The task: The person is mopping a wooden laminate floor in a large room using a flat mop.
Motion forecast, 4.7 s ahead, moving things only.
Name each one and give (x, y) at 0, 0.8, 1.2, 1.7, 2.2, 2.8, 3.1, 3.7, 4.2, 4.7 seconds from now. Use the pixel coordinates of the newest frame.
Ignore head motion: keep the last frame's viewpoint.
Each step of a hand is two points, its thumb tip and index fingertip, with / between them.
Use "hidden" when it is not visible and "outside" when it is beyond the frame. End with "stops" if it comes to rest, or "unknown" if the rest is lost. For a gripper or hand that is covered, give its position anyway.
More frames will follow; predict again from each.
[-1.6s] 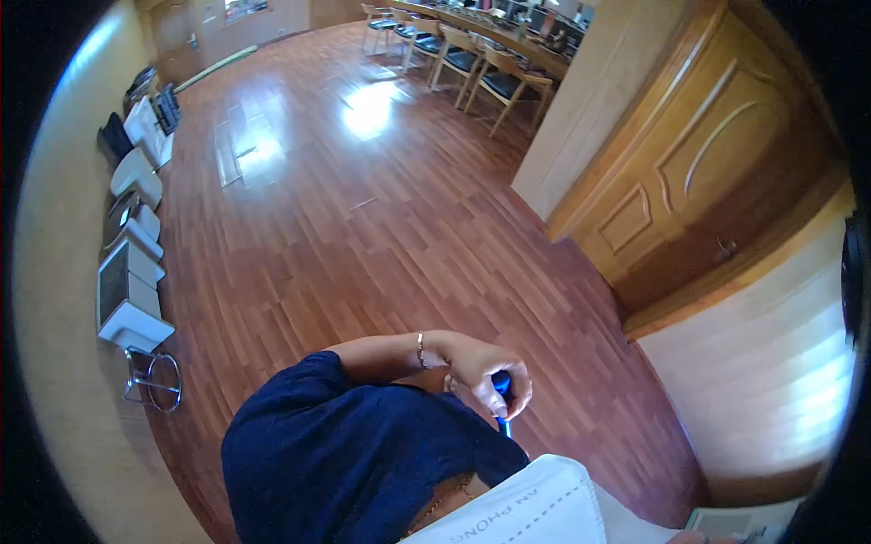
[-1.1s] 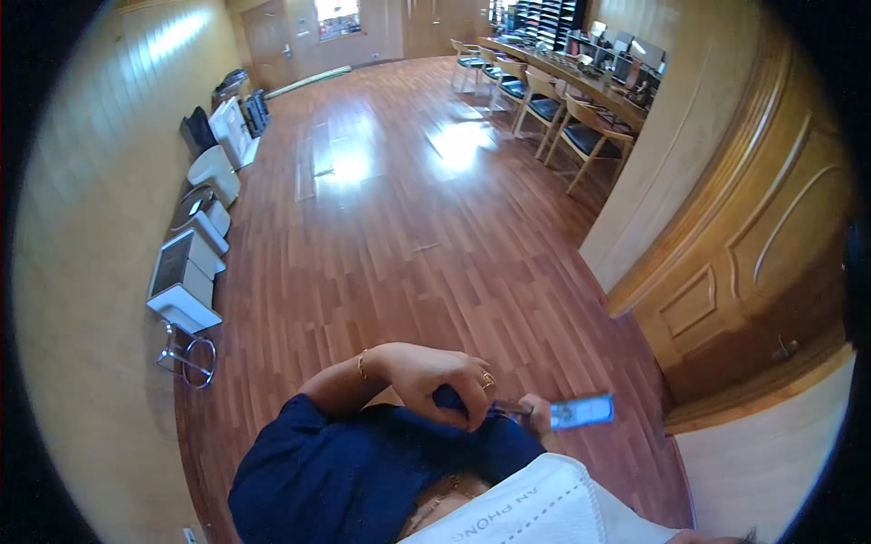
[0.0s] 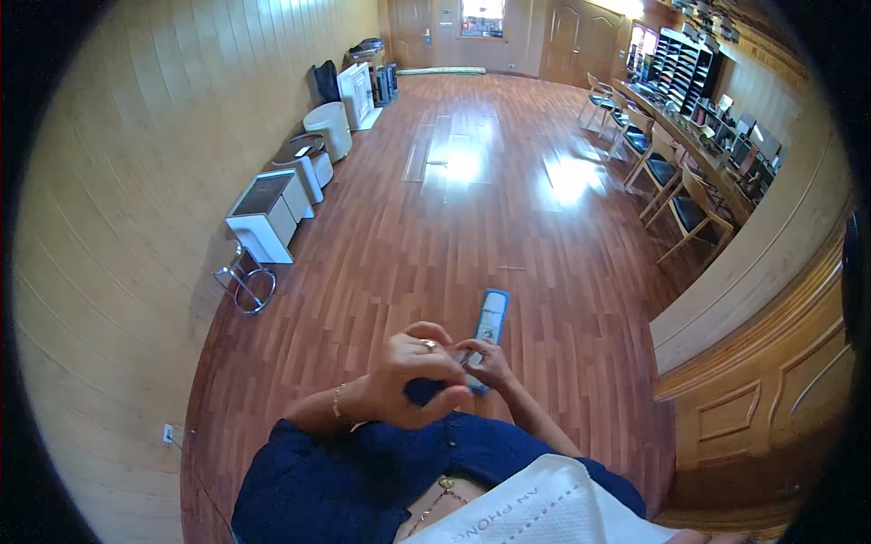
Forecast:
blue flat mop with metal handle: (472, 354) (450, 380) (555, 361) (569, 353) (553, 401) (518, 401) (433, 392) (335, 449) (312, 460) (349, 462)
left hand: (465, 397)/(460, 388) (387, 429)/(376, 415) (550, 403)/(562, 366) (513, 402)/(521, 359) (574, 410)/(558, 401) (531, 407)/(524, 404) (467, 392)/(456, 395) (366, 436)/(361, 445) (348, 452)/(340, 462) (391, 458)/(386, 457)
right hand: (460, 363)/(460, 348) (448, 382)/(459, 378) (547, 354)/(539, 345) (559, 349)/(573, 351) (605, 405)/(629, 393) (627, 488)/(638, 446) (544, 471)/(549, 435) (403, 452)/(409, 444) (367, 465)/(375, 464) outside

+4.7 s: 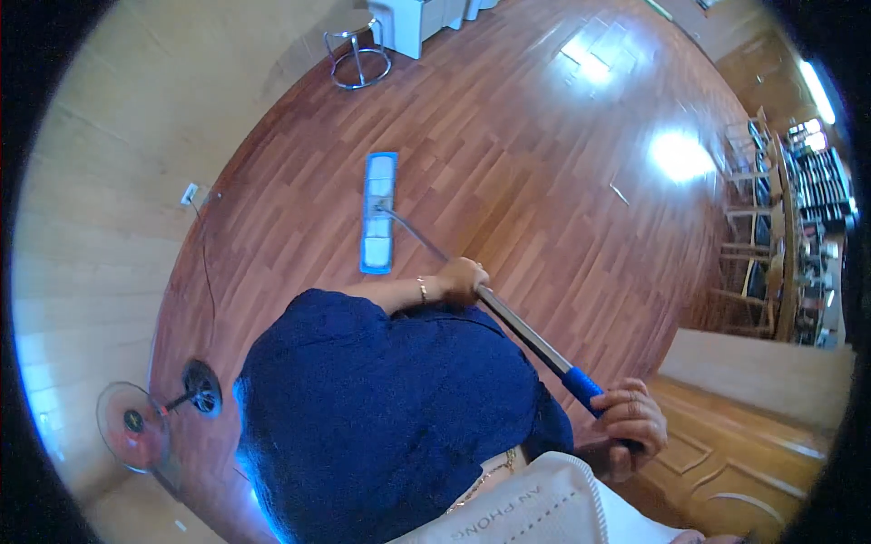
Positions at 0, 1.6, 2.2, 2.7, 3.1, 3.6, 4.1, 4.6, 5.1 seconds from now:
blue flat mop with metal handle: (478, 287) (294, 258) (223, 327) (219, 367) (225, 349) (226, 300) (238, 247) (235, 187) (212, 166)
left hand: (481, 294)/(473, 291) (330, 255)/(329, 252) (268, 314)/(260, 317) (258, 356)/(254, 361) (283, 328)/(275, 337) (293, 281)/(283, 286) (294, 235)/(281, 219) (258, 190)/(262, 175) (178, 234)/(172, 228)
right hand: (607, 455)/(608, 426) (322, 366)/(324, 361) (242, 385)/(247, 376) (228, 378)/(234, 379) (213, 418)/(226, 410) (215, 459)/(213, 436) (214, 364)/(217, 362) (201, 246)/(211, 238) (217, 232)/(202, 202)

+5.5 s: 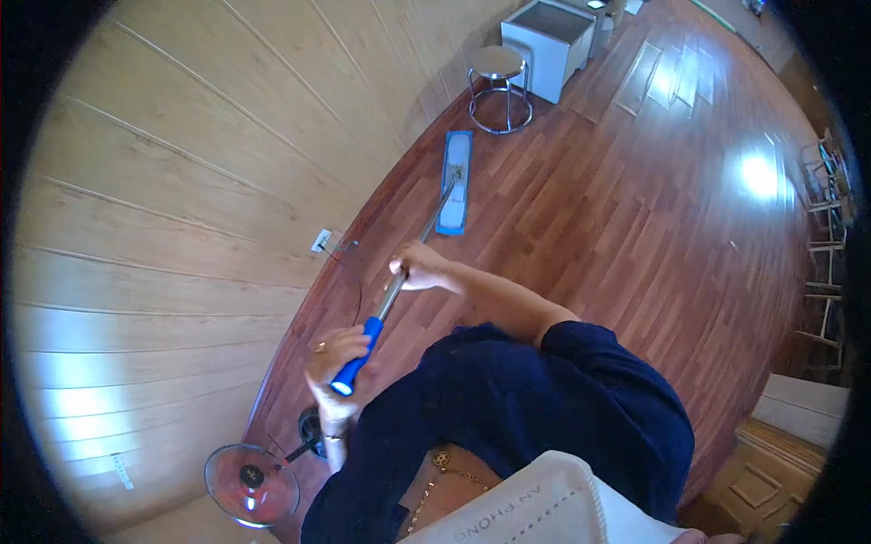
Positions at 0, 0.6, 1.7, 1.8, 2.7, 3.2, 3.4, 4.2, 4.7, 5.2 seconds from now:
blue flat mop with metal handle: (416, 248) (453, 220) (566, 151) (572, 153) (573, 240) (494, 370) (466, 423) (432, 464) (450, 471) (525, 503)
left hand: (381, 362)/(365, 353) (377, 295)/(368, 292) (486, 152)/(482, 141) (485, 142)/(483, 132) (487, 167)/(491, 162) (427, 235)/(447, 241) (440, 351)/(452, 346) (431, 450)/(440, 458) (464, 468)/(470, 477) (533, 505)/(544, 507)
right hand: (391, 287)/(406, 274) (431, 250)/(436, 246) (517, 172)/(521, 172) (523, 170)/(528, 174) (558, 230)/(564, 247) (495, 331)/(498, 334) (477, 388)/(478, 390) (439, 446)/(437, 453) (439, 469)/(444, 466) (528, 479)/(522, 484)

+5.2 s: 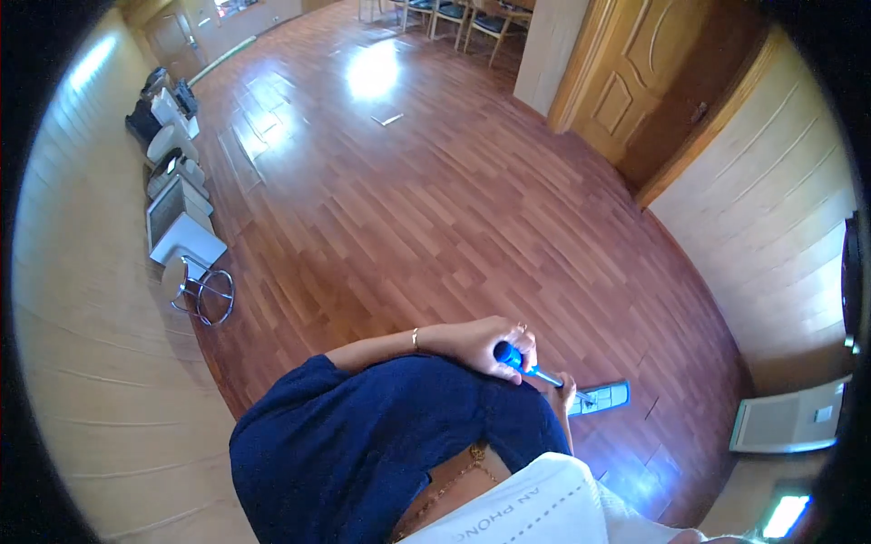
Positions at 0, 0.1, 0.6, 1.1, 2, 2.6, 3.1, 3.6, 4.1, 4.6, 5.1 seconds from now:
blue flat mop with metal handle: (555, 384) (557, 365) (444, 307) (337, 347) (543, 325) (569, 342) (504, 299) (493, 229) (501, 247) (497, 255) (475, 255)
left hand: (515, 383)/(524, 370) (513, 375)/(519, 361) (406, 376)/(396, 362) (356, 460)/(339, 428) (503, 355)/(507, 340) (571, 357)/(577, 351) (519, 324)/(538, 303) (520, 321)/(545, 288) (420, 330)/(398, 302) (379, 348)/(399, 349) (367, 303)/(392, 290)
right hand: (547, 376)/(553, 382) (544, 361)/(552, 364) (431, 305)/(444, 302) (339, 352)/(347, 347) (532, 319)/(539, 321) (575, 368)/(577, 372) (539, 311)/(547, 310) (487, 285)/(487, 272) (515, 289)/(519, 290) (511, 292)/(516, 295) (498, 321)/(495, 307)

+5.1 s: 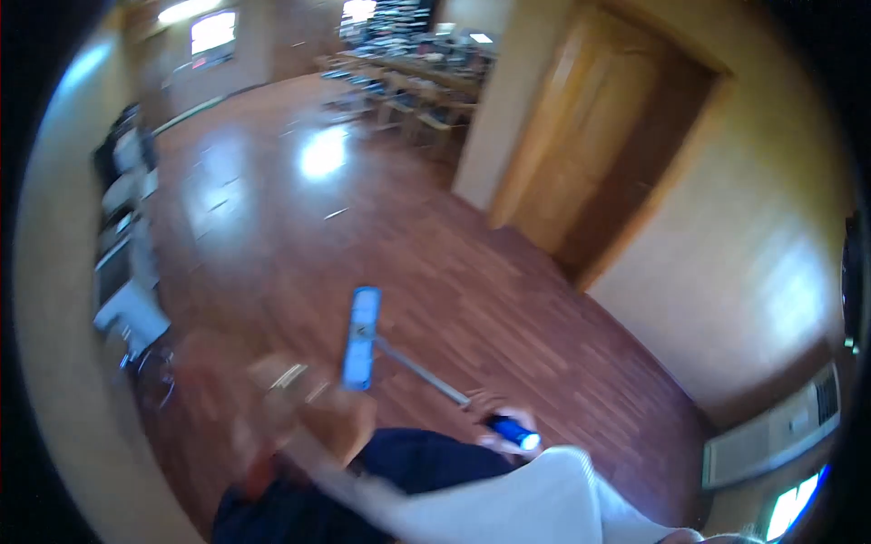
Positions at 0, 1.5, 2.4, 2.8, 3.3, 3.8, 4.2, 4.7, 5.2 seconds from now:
blue flat mop with metal handle: (429, 377) (454, 407) (461, 426) (449, 411) (428, 405) (483, 391) (535, 400) (646, 433) (681, 502)
white face mask: (504, 503) (399, 351) (406, 367) (409, 366) (420, 371) (450, 369) (534, 389) (610, 401) hidden
left hand: (338, 478)/(365, 474) (371, 337)/(376, 329) (388, 356)/(384, 358) (388, 345)/(387, 350) (425, 371)/(428, 375) (450, 384)/(468, 360) (512, 400)/(513, 391) (610, 435)/(607, 430) (646, 514)/(645, 516)
right hand: (458, 439)/(453, 426) (559, 431)/(516, 453) (458, 370)/(452, 370) (461, 363)/(449, 363) (449, 361)/(427, 355) (578, 450)/(542, 433) (611, 415)/(583, 427) (700, 463)/(679, 464) (703, 498)/(689, 501)

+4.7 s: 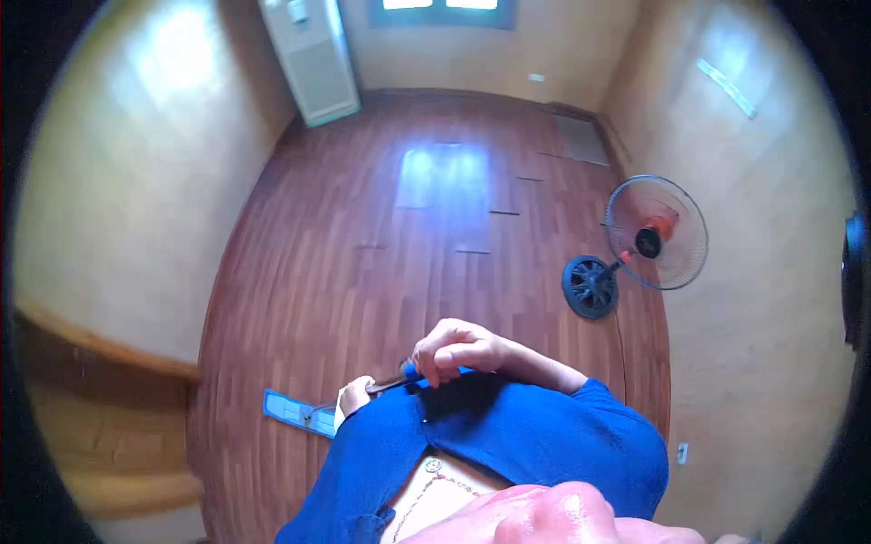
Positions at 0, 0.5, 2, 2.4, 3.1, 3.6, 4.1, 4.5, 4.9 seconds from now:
blue flat mop with metal handle: (374, 388) (432, 235) (578, 98) (628, 49) (631, 43) (651, 43) (657, 57) (656, 58) (659, 67)
white face mask: (340, 411) hidden hidden (584, 103) (643, 36) (664, 27) (669, 30) (680, 39) hidden
wood-panelled flush door: (646, 75) (646, 75) (646, 75) (646, 75) (646, 75) (681, 71) (687, 73) (684, 64) hidden
left hand: (378, 387)/(371, 389) (445, 258)/(445, 255) (582, 144)/(600, 135) (601, 92)/(603, 104) (658, 59)/(662, 42) (689, 40)/(687, 32) (691, 36)/(686, 25) (700, 45)/(697, 34) unknown
right hand: (435, 363)/(438, 385) (465, 264)/(463, 277) (558, 51)/(561, 58) (634, 45)/(629, 58) (633, 27)/(630, 38) (651, 30)/(647, 36) (663, 31)/(657, 39) (664, 40)/(659, 47) (663, 50)/(661, 58)

